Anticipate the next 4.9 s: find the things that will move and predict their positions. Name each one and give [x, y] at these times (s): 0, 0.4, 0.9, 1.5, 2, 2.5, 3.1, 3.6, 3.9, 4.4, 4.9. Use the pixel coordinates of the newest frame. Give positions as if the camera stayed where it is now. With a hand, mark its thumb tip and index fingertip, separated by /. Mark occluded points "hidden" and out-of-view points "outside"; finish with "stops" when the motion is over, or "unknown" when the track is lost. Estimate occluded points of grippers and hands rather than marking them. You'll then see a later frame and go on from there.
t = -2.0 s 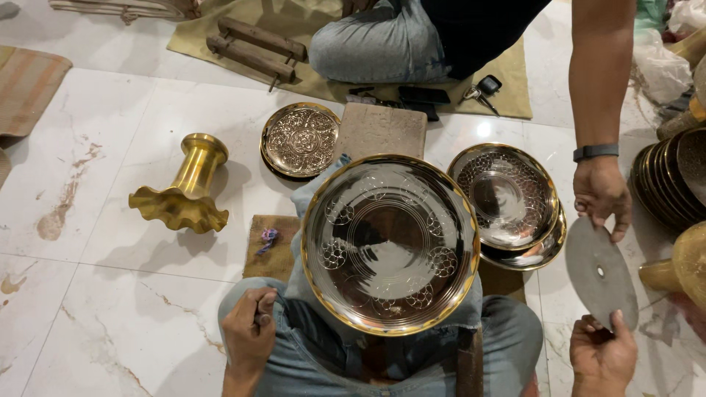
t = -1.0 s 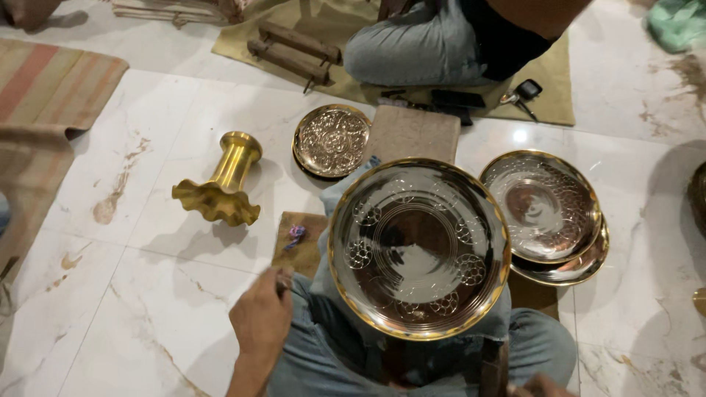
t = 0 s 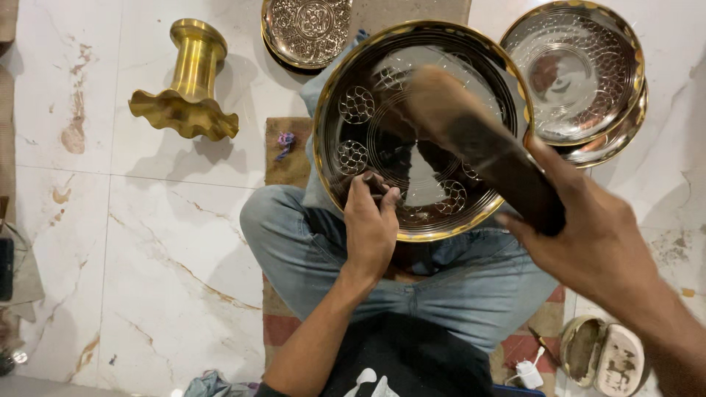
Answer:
long wooden mallet stick: [502, 163] [464, 170] [510, 147] [566, 213] [547, 240] [505, 159] [471, 159] [447, 196] [491, 208] [544, 257] [582, 203]
small metal engraving chisel: [375, 185] [372, 198] [397, 175] [434, 194] [408, 166] [402, 169] [378, 189] [357, 191] [343, 192] [358, 159] [415, 175]
left hand: [395, 190]/[380, 182] [393, 193]/[379, 192] [408, 188]/[402, 173] [430, 209]/[449, 189] [419, 185]/[418, 151] [399, 185]/[407, 155] [393, 192]/[379, 178] [386, 207]/[370, 191] [372, 184]/[362, 177] [385, 159]/[371, 152] [429, 189]/[436, 164]
right hand: [503, 223]/[547, 137] [480, 172]/[392, 139] [533, 171]/[470, 121] [531, 254]/[564, 203] [508, 267]/[566, 223] [521, 184]/[513, 110] [481, 167]/[422, 102] [448, 194]/[385, 152] [506, 235]/[490, 172] [523, 286]/[553, 239] [557, 231]/[595, 194]

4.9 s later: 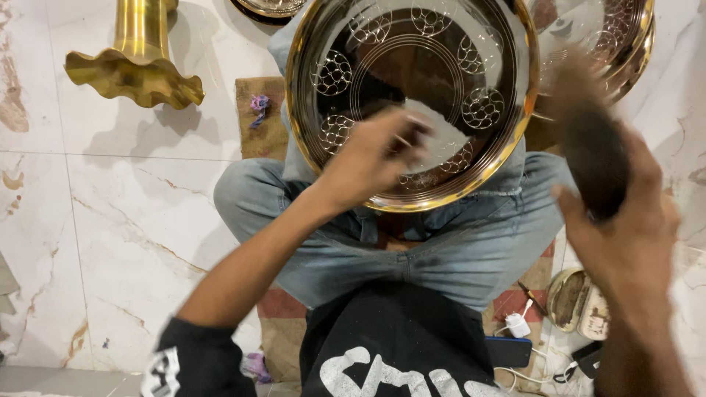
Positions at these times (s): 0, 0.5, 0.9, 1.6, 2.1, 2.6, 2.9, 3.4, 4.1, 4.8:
long wooden mallet stick: [598, 165] [524, 281] [510, 273] [513, 136] [524, 122] [603, 151] [525, 246] [547, 241] [547, 188] [543, 156]
small metal engraving chisel: [406, 139] [466, 191] [464, 179] [385, 156] [397, 152] [447, 158] [461, 192] [474, 177] [449, 157] [383, 160]
left hand: [422, 154]/[429, 125] [440, 198]/[485, 190] [446, 195]/[486, 178] [406, 160]/[383, 139] [415, 158]/[402, 139] [442, 177]/[460, 149] [443, 203]/[478, 188] [455, 195]/[495, 170] [434, 163]/[455, 133] [407, 161]/[386, 146]
right hand: [560, 194]/[605, 152] [514, 288]/[539, 262] [506, 280]/[520, 249] [528, 175]/[523, 92] [541, 129]/[490, 73] [551, 208]/[578, 154] [509, 255]/[554, 230] [508, 258]/[574, 228] [551, 220]/[569, 163] unknown

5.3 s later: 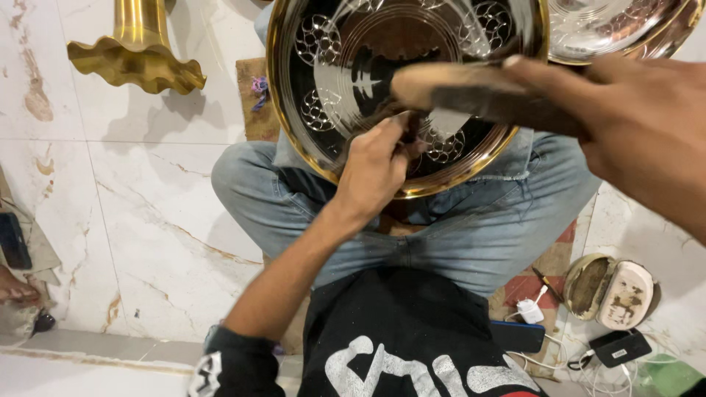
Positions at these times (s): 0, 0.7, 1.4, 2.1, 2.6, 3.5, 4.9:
long wooden mallet stick: [541, 101] [567, 235] [615, 208] [522, 100] [546, 117] [587, 146] [554, 146]
small metal engraving chisel: [410, 128] [455, 175] [462, 149] [386, 135] [371, 142] [443, 130] [435, 121]
left hand: [416, 142]/[416, 109] [435, 185]/[472, 165] [444, 167]/[481, 139] [397, 140]/[387, 113] [397, 139]/[375, 129] [439, 152]/[452, 123] [434, 141]/[453, 104]
right hand: [564, 126]/[530, 45] [505, 241]/[550, 218] [548, 211]/[603, 193] [555, 122]/[498, 66] unknown

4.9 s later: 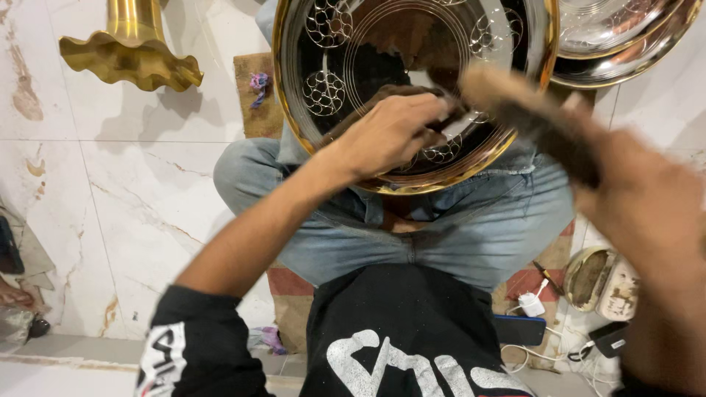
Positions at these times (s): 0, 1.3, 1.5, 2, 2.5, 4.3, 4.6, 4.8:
long wooden mallet stick: [563, 141] [472, 78] [492, 59] [606, 109] [570, 181] [435, 85] [475, 60] [551, 58]
small metal engraving chisel: [443, 117] [379, 129] [399, 116] [446, 115] [471, 122] [372, 138] [392, 107] [409, 101]
left hand: [442, 137]/[462, 100] [407, 129]/[388, 124] [420, 129]/[407, 117] [446, 135]/[447, 111] [454, 146]/[486, 111] [399, 123]/[382, 124] [413, 117]/[400, 107] [424, 116]/[413, 99]
right hand: [558, 166]/[594, 118] [526, 86]/[429, 36] [554, 93]/[484, 35] [576, 151]/[602, 68] [535, 206]/[608, 156] [484, 88]/[412, 45] [498, 60]/[447, 30] [537, 107]/[505, 64]

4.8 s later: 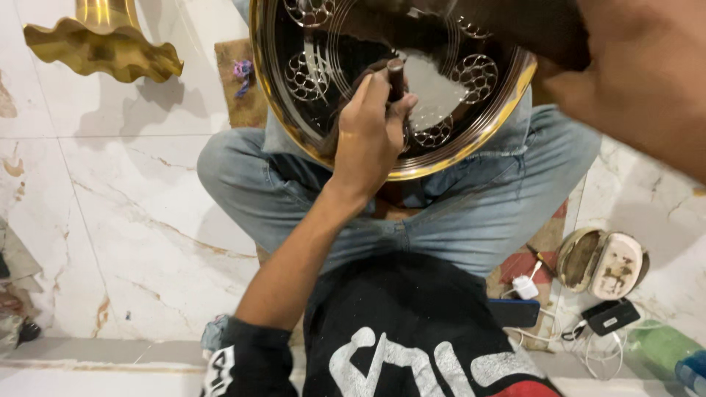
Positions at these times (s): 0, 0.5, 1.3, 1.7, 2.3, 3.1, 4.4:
long wooden mallet stick: [541, 28] [551, 87] [604, 132] [499, 217] [586, 162] [579, 92] [598, 151]
small metal engraving chisel: [395, 81] [420, 90] [448, 102] [451, 144] [450, 107] [211, 84] [448, 86]
left hand: [411, 96]/[399, 79] [421, 96]/[415, 78] [435, 124]/[471, 89] [432, 143]/[476, 138] [426, 119]/[467, 100] [240, 88]/[229, 77] [427, 109]/[464, 71]
right hand: [526, 81]/[492, 35] [577, 120]/[562, 37] [525, 177]/[580, 126] [483, 232]/[528, 202] [507, 193]/[580, 148] [512, 154]/[597, 77] [558, 174]/[619, 127]

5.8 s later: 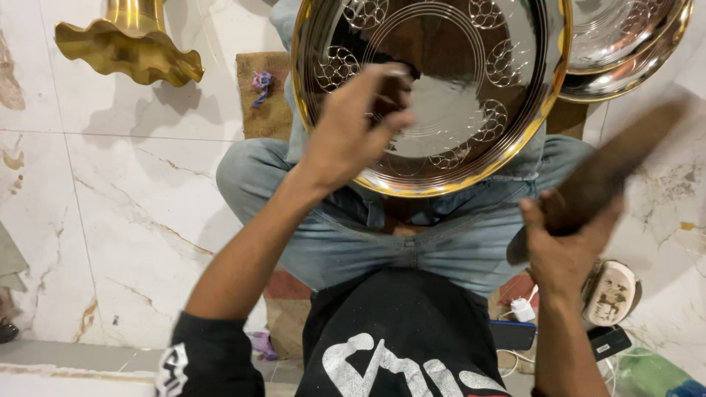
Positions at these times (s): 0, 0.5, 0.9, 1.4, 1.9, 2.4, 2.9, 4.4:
long wooden mallet stick: [596, 182] [623, 197] [510, 94] [488, 85] [557, 216] [563, 208] [571, 186] [450, 76]
small metal engraving chisel: [388, 94] [453, 129] [390, 127] [392, 124] [452, 110] [465, 144] [455, 125] [371, 128]
left hand: [418, 120]/[410, 77] [435, 152]/[471, 114] [408, 135]/[396, 110] [407, 140]/[397, 121] [447, 134]/[468, 100] [439, 159]/[483, 135] [437, 141]/[472, 113] [398, 125]/[375, 117]
right hand: [523, 202]/[596, 177] [552, 205]/[614, 178] [567, 149]/[517, 80] [552, 130]/[490, 63] [520, 236]/[581, 203] [512, 233]/[591, 199] [524, 198]/[587, 157] [504, 82]/[473, 19]

